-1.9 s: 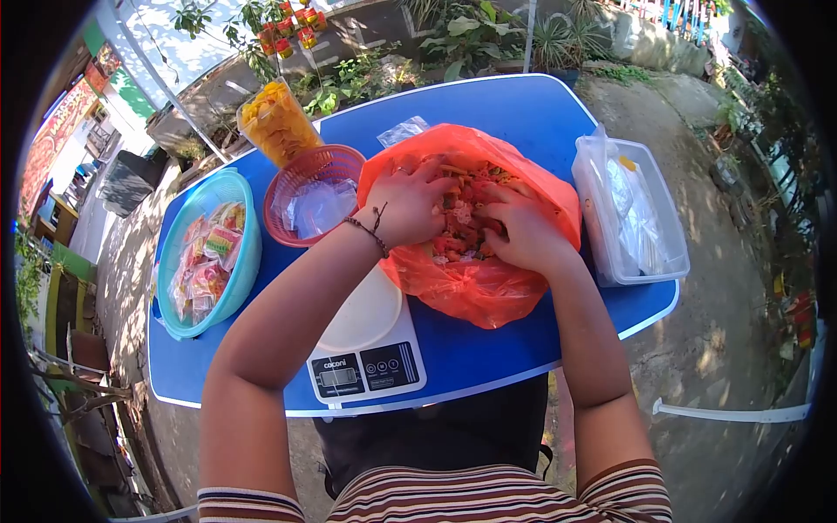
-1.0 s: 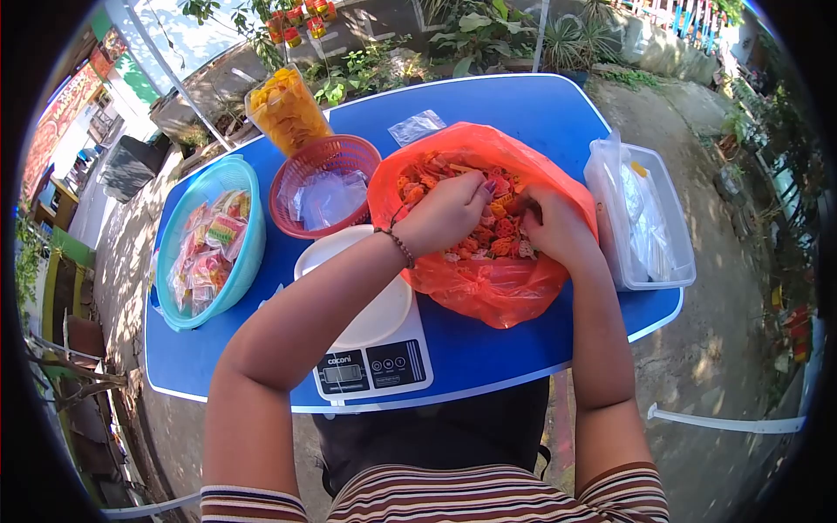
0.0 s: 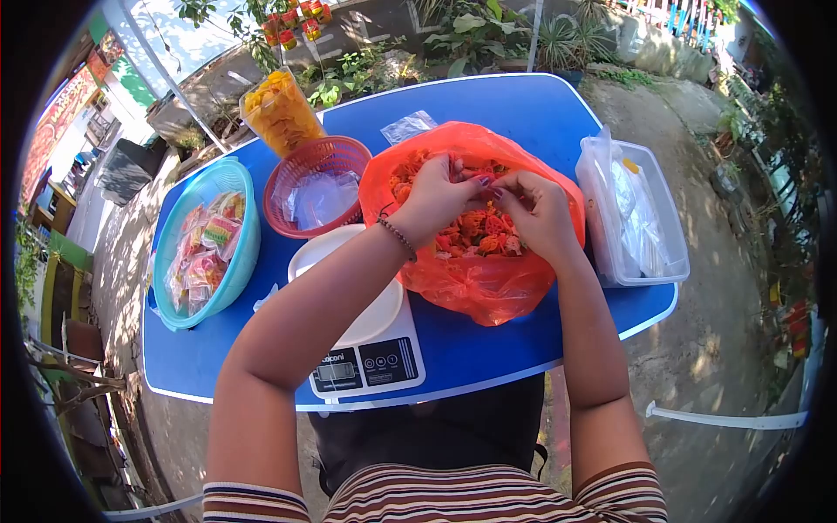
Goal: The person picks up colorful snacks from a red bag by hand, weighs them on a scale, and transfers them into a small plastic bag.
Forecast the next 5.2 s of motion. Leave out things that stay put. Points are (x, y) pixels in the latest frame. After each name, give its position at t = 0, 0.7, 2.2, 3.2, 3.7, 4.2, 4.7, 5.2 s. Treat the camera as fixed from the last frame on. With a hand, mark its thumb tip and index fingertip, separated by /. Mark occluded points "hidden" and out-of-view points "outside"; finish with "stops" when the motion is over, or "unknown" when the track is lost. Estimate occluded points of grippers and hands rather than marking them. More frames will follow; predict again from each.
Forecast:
long yellow lattice snack: hidden hidden (482, 191) (342, 263) (345, 273) stops
red lattice snack: hidden hidden (444, 177) (312, 264) (309, 272) (319, 273) (326, 271) (326, 271)
left hand: (481, 175)/(479, 166) (463, 193)/(461, 189) (463, 191)/(439, 185) (326, 277)/(304, 276) (302, 285)/(301, 271) (313, 274)/(310, 262) (299, 268)/(299, 247) (374, 280)/(385, 263)
right hand: (504, 194)/(496, 184) (492, 208)/(483, 192) (493, 193)/(487, 184) (346, 265)/(340, 257) (353, 276)/(346, 273) (364, 253)/(353, 244) (340, 284)/(328, 270) (482, 198)/(486, 193)

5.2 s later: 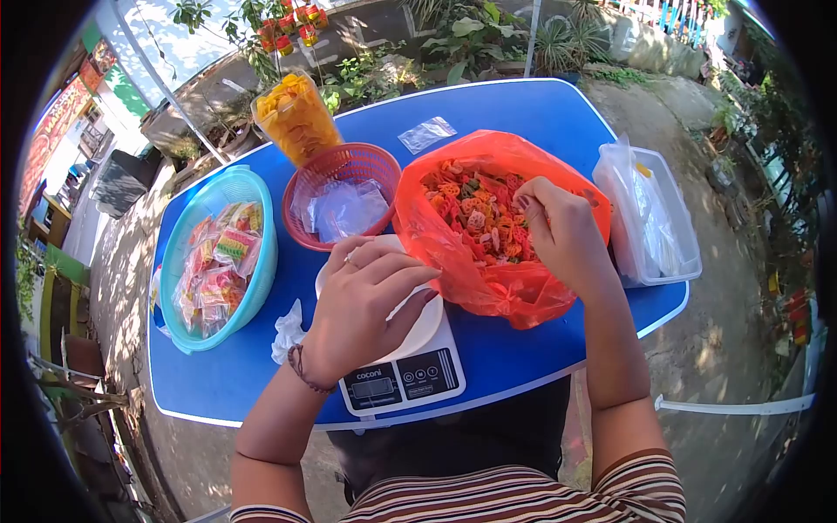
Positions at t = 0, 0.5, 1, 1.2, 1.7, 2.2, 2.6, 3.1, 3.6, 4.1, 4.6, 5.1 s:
orange snack piece: hidden hidden hidden hidden (513, 209) (509, 221) (511, 222) (444, 258) (355, 281) (348, 281) hidden hidden
left hand: (420, 294)/(434, 276) (477, 265)/(474, 254) (479, 265)/(484, 253) (480, 267)/(483, 249) (499, 232)/(508, 204) (487, 227)/(487, 212) (486, 233)/(486, 216) (424, 270)/(434, 257) (349, 305)/(351, 297) (338, 309)/(342, 292) (325, 300)/(310, 252) (321, 293)/(305, 253)
right hand: (522, 208)/(525, 202) (545, 236)/(541, 226) (530, 243)/(518, 222) (524, 243)/(517, 225) (513, 231)/(512, 213) (506, 242)/(509, 214) (518, 234)/(515, 220) (462, 266)/(465, 259) (388, 281)/(381, 276) (401, 282)/(381, 269) (355, 255)/(330, 244) (349, 213)/(341, 206)

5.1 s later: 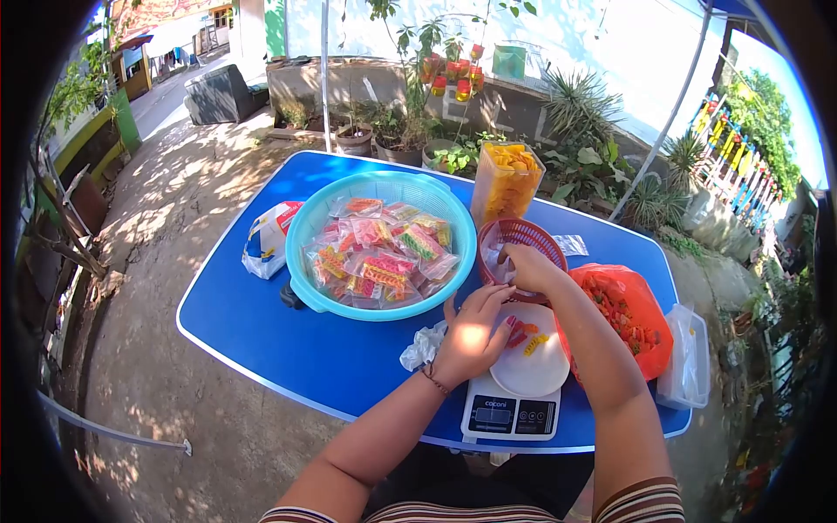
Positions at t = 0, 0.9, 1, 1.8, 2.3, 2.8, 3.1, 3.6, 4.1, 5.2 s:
small clear zip bag: (498, 261) (521, 321) (520, 321) (511, 331) (529, 345) (497, 330) (508, 339) (527, 350) (526, 352) (533, 342)
red lattice snack: (515, 324) (515, 324) (515, 324) (548, 326) (515, 357) (486, 351) (492, 357) (508, 368) (508, 370) (520, 357)
red lattice snack: (517, 339) (517, 339) (517, 339) (517, 339) (522, 345) (528, 351) (559, 324) (544, 339) (542, 337) (531, 336)
left hand: (505, 326)/(510, 291) (507, 309)/(517, 312) (503, 307)/(513, 312) (509, 335)/(508, 322) (523, 354)/(523, 338) (495, 304)/(506, 312) (507, 318)/(514, 316) (523, 353)/(524, 340) (522, 353)/(526, 340) (528, 349)/(529, 337)
right hand: (510, 275)/(504, 266) (538, 330)/(545, 305) (538, 337)/(536, 317) (576, 328)/(583, 318) (548, 350)/(550, 344) (536, 357)/(535, 343) (550, 335)/(561, 322) (549, 344)/(556, 334) stops

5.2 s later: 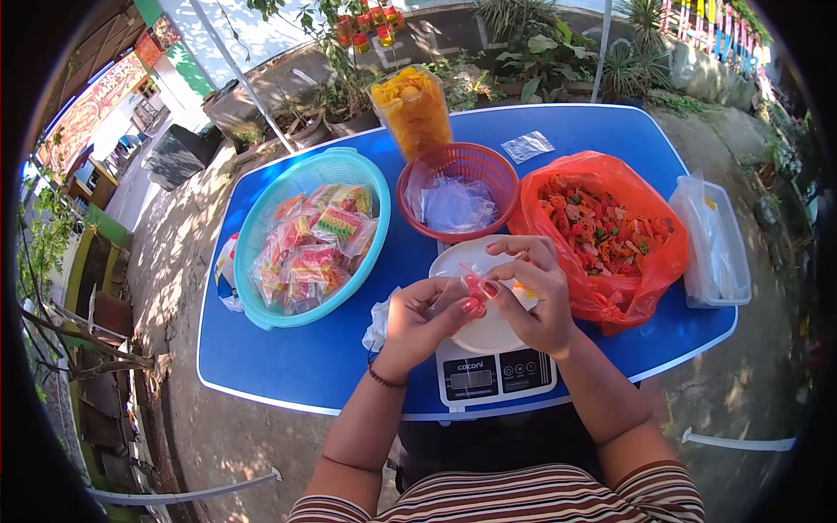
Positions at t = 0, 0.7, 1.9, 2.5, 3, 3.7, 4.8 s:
small clear zip bag: (472, 293) (456, 293) (443, 294) (460, 299) (415, 276) (454, 300) (440, 294)
long yellow lattice snack: (507, 301) (507, 301) (495, 281) (440, 246) hidden hidden hidden
orange snack piece: (519, 285) hidden hidden hidden (498, 280) (477, 295) (435, 307)
red lattice snack: (475, 310) hidden (441, 311) (461, 312) (419, 298) hidden (437, 316)
red lattice snack: (472, 285) hidden (448, 302) (465, 305) (424, 288) hidden (446, 307)
left hand: (468, 304)/(472, 286) (451, 290)/(464, 274) (442, 286)/(439, 273) (458, 295)/(455, 279) (406, 260)/(410, 255) (465, 308)/(463, 278) (419, 271)/(443, 279)
right hand: (491, 293)/(490, 279) (474, 318)/(462, 300) (495, 292)/(481, 275) (501, 279)/(499, 269) (505, 279)/(492, 271) (494, 289)/(492, 280) (483, 297)/(470, 276)

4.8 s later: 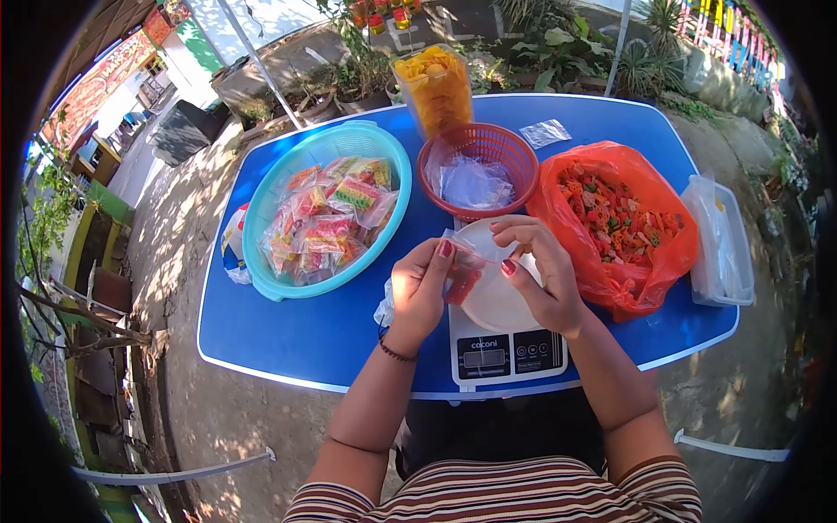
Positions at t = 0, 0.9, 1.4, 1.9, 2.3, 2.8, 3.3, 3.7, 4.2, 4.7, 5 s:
small clear zip bag: (462, 268) (394, 235) (417, 245) (484, 257) (481, 267) (493, 275) (495, 272) (497, 279) (505, 254) (479, 242) (476, 249)
long yellow lattice snack: hidden hidden hidden (526, 215) (515, 258) (520, 258) (505, 273) (494, 284) (512, 264) (472, 246) (476, 247)
orange snack piece: (462, 277) hidden hidden hidden hidden hidden hidden hidden (504, 275) (457, 262) (472, 264)
red lattice snack: (458, 290) (399, 249) hidden hidden hidden hidden hidden hidden (500, 279) (470, 265) (479, 271)
red lattice snack: (467, 281) (403, 243) hidden hidden hidden hidden hidden hidden hidden (482, 256) (487, 260)
left hand: (443, 243)/(464, 254) (367, 228)/(388, 229) (392, 236)/(411, 245) (476, 260)/(484, 256) (478, 270)/(469, 260) (496, 281)/(486, 268) (497, 279)/(488, 265) (491, 276)/(491, 257) (491, 273)/(491, 247) (478, 261)/(471, 236) (471, 261)/(472, 243)
right hand: (505, 273)/(494, 250) (403, 238)/(396, 226) (420, 243)/(429, 236) (551, 223)/(537, 210) (528, 265)/(534, 256) (527, 265)/(534, 250) (512, 282)/(510, 271) (508, 279)/(514, 272) (525, 261)/(540, 256) (566, 235)/(558, 223) (561, 264)/(551, 257)

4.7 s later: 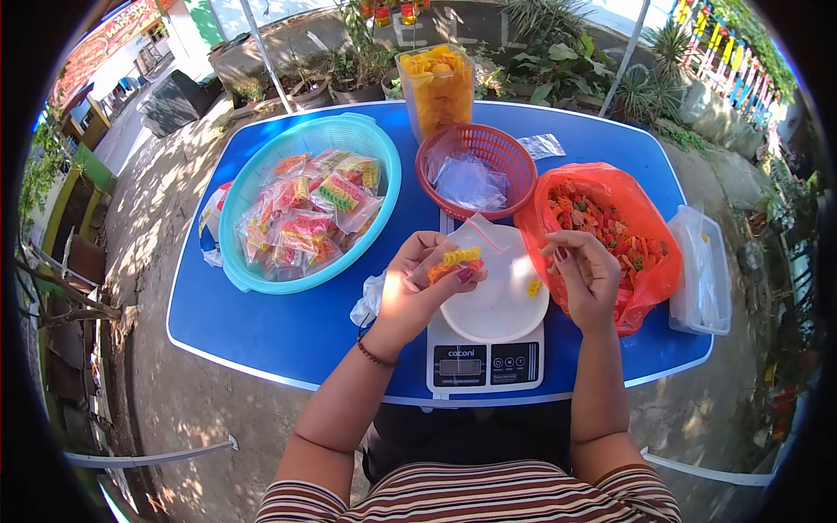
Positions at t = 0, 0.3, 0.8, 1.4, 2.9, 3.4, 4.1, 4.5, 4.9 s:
small clear zip bag: (467, 252) (462, 260) (463, 285) (472, 291) (490, 287) (347, 226) hidden hidden hidden
long yellow lattice snack: (460, 256) (465, 258) (463, 276) hidden (490, 287) hidden hidden hidden hidden
red lattice snack: (455, 275) (464, 282) (463, 299) (471, 306) hidden hidden hidden hidden hidden
red lattice snack: (468, 267) (473, 271) (469, 291) hidden hidden hidden hidden hidden hidden
small yellow snack piece: (534, 286) (526, 281) (496, 295) (517, 273) (495, 287) hidden hidden hidden hidden
left hand: (464, 272)/(459, 245) (456, 271)/(459, 253) (465, 274)/(468, 261) (474, 293)/(472, 268) (471, 280)/(472, 276) (335, 249)/(334, 236) (485, 296)/(502, 240) (650, 338)/(681, 295) (663, 329)/(692, 290)
right hand: (555, 254)/(548, 241) (545, 282)/(536, 274) (538, 271)/(528, 266) (515, 282)/(522, 273) (513, 281)/(516, 280) (385, 248)/(381, 230) (507, 281)/(512, 240) (669, 317)/(686, 291) (677, 317)/(698, 291)

